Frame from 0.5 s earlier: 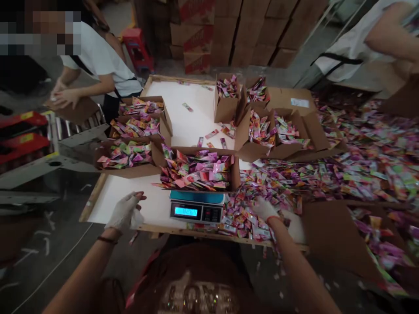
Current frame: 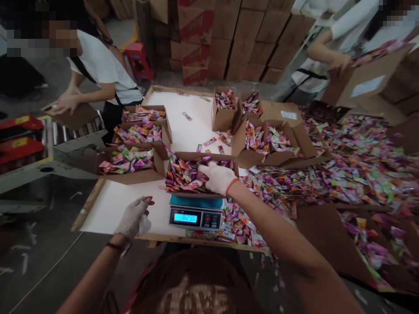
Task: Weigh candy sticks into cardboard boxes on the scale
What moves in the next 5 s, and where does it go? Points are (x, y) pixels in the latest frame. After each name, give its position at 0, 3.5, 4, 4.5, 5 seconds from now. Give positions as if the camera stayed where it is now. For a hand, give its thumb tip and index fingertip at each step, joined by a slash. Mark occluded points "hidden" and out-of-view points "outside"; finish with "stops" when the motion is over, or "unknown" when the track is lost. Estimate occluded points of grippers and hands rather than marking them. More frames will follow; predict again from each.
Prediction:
open cardboard box of candy sticks: (252, 142) (226, 146) (215, 157) (197, 174) (197, 174)
left hand: (154, 197)/(151, 197) (210, 133)/(207, 138) unknown

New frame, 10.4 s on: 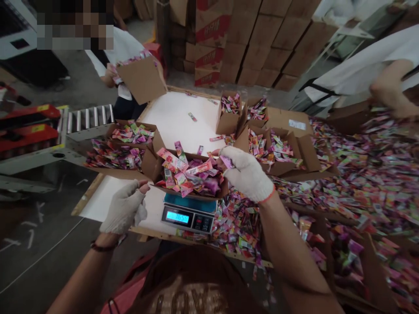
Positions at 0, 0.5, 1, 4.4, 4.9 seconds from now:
open cardboard box of candy sticks: (308, 238) (308, 238) (308, 238) (189, 177) (188, 177)
left hand: (152, 183)/(148, 184) (144, 189)/(140, 189) (153, 169)/(150, 173) (150, 187)/(148, 191) (135, 213)/(138, 213)
right hand: (224, 167)/(216, 161) (273, 177)/(275, 188) (222, 160)/(229, 167) (231, 197)/(242, 188) (251, 214)/(249, 211)

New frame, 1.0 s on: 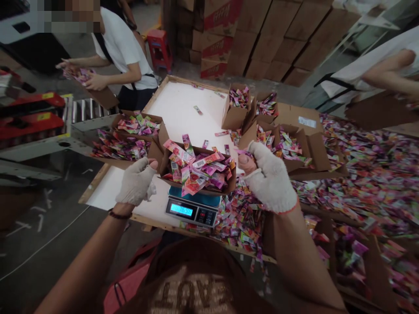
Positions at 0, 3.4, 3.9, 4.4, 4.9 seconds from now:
open cardboard box of candy sticks: (314, 240) (186, 174) (143, 140) stops
handful of wrapped candy sticks: hidden hidden (257, 199) (213, 155) (258, 154)
left hand: (160, 162)/(157, 165) (155, 179)/(153, 184) (141, 204)/(143, 204) (146, 203)/(147, 204) (141, 211)/(143, 212)
right hand: (234, 154)/(240, 162) (236, 193)/(247, 184) (255, 210)/(252, 207) (222, 174)/(212, 170) (250, 163)/(248, 163)

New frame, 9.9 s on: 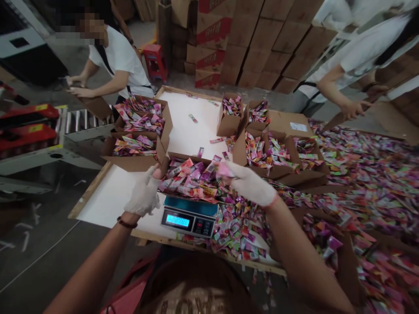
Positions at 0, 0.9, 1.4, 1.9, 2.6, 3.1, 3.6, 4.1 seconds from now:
left hand: (161, 169)/(158, 166) (128, 198)/(131, 197) (139, 199)/(139, 199) (139, 202)/(139, 202) (143, 202)/(141, 200) (138, 202)/(138, 200) (139, 205)/(137, 205) (144, 199)/(143, 198)
right hand: (222, 178)/(213, 167) (231, 181)/(231, 163) (239, 226)/(234, 220) (233, 178)/(232, 169) (251, 225)/(244, 225) (241, 195)/(235, 193) (229, 223)/(227, 224) (253, 206)/(256, 207)

